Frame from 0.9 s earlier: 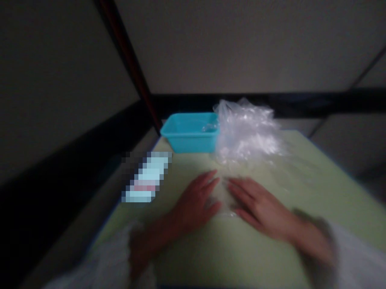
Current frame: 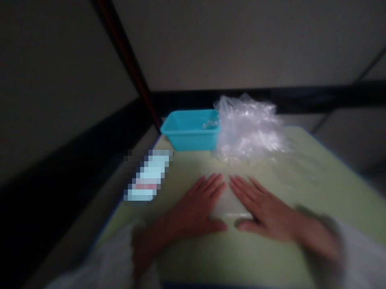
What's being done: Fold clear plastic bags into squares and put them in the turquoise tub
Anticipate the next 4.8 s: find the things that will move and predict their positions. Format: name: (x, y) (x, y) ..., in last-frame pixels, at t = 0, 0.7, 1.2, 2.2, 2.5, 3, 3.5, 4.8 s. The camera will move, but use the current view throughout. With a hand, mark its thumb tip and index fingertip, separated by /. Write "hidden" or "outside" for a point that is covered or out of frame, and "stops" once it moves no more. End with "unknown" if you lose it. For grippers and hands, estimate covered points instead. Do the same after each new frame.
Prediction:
clear plastic bag: (229, 197) (231, 193) (232, 194) (230, 195) (229, 195) (233, 192) (232, 188) (239, 204)
left hand: (229, 233)/(226, 186) (219, 210)/(220, 180) (220, 217)/(220, 181) (230, 230)/(231, 187) (227, 237)/(229, 189) (217, 223)/(219, 209) (218, 225)/(219, 209) unknown

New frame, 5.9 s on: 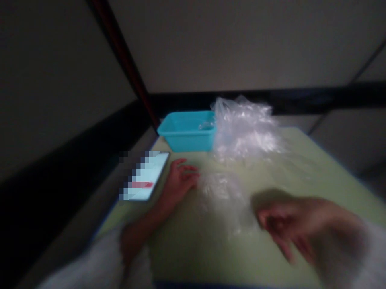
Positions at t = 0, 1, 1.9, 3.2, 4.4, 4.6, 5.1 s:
left hand: (198, 176)/(187, 163) (195, 174)/(192, 168) (218, 195)/(216, 194) stops
right hand: (273, 237)/(274, 231) (254, 233)/(238, 184) (246, 198)/(243, 201) (259, 243)/(263, 251) (263, 235)/(258, 239) (262, 233)/(255, 233) (256, 210)/(244, 209)

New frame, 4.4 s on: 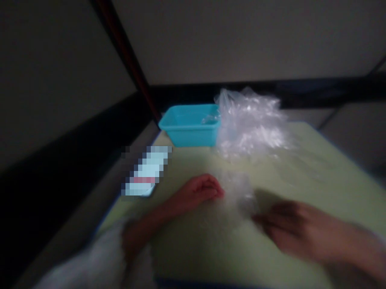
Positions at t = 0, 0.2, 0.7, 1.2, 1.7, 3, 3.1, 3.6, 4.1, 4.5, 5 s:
clear plastic bag: (231, 203) (231, 204) (230, 194) (233, 185) (234, 184) (232, 185) (233, 185) (225, 190) (224, 185) stops
left hand: (220, 193)/(220, 192) (220, 193)/(220, 192) (221, 191)/(219, 190) (212, 183)/(210, 182) (211, 180)/(207, 173) (208, 179)/(201, 166) (211, 189)/(204, 167) (209, 185)/(209, 167) (245, 251)/(247, 200) (246, 261)/(249, 202) (245, 268)/(251, 206)
right hand: (269, 235)/(263, 238) (268, 233)/(260, 232) (261, 209)/(249, 207) (259, 186)/(263, 193) (257, 185)/(260, 176) (260, 184)/(251, 175) (261, 182)/(255, 177) (260, 210)/(250, 209) (259, 213)/(249, 209) (258, 213)/(251, 211) (258, 209)/(255, 210)

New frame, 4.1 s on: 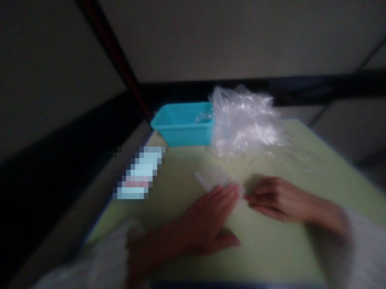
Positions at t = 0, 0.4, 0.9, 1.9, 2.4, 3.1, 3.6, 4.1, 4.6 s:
clear plastic bag: (220, 184) (220, 184) (220, 185) (220, 185) (219, 185) (223, 191) (222, 188) (222, 185) (225, 184)
left hand: (242, 248)/(243, 197) (242, 258)/(245, 199) (242, 265)/(247, 204) (241, 264)/(248, 204) (242, 264)/(246, 203) (224, 216)/(228, 182) (207, 189)/(206, 164) (201, 177)/(202, 161) (226, 212)/(225, 211)
right hand: (254, 210)/(245, 206) (253, 210)/(246, 208) (254, 206)/(251, 207) (255, 206)/(245, 201) (252, 208)/(245, 208) (254, 214)/(244, 214) (253, 216)/(243, 213) (251, 216)/(238, 212) (253, 203)/(251, 205)

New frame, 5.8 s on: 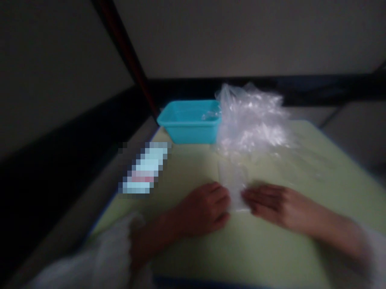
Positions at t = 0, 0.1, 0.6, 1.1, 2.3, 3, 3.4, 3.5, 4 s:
left hand: (228, 214)/(227, 208) (228, 214)/(227, 208) (228, 214)/(228, 206) (228, 206)/(229, 207) (224, 192)/(218, 164) (225, 191)/(219, 165) (223, 193)/(223, 174) (228, 202)/(230, 176) (238, 221)/(237, 184)
right hand: (255, 210)/(245, 205) (255, 212)/(246, 207) (254, 208)/(250, 208) (249, 214)/(245, 208) (253, 178)/(254, 167) (235, 220)/(231, 182) (235, 221)/(231, 181) (235, 219)/(232, 179) (237, 223)/(234, 181)

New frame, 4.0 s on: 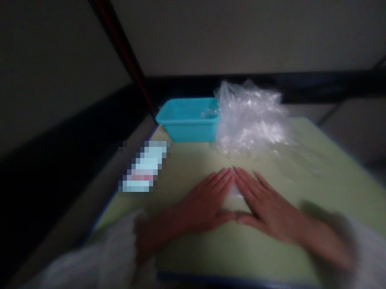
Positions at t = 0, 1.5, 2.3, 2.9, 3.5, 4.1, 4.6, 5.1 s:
clear plastic bag: (235, 185) (241, 186) (241, 186) (238, 186) (241, 184) (237, 185) (235, 186) (225, 172)
left hand: (238, 218)/(236, 181) (238, 230)/(245, 192) (235, 219)/(239, 184) (232, 212)/(237, 184) (227, 188)/(225, 191) (227, 186)/(221, 184) (224, 186)/(219, 172) (194, 136)/(188, 137)
right hand: (237, 220)/(234, 178) (252, 224)/(245, 181) (250, 221)/(242, 181) (249, 203)/(242, 200) (257, 179)/(259, 188) (249, 182)/(255, 183) (242, 186)/(249, 171) (234, 167)/(243, 161)

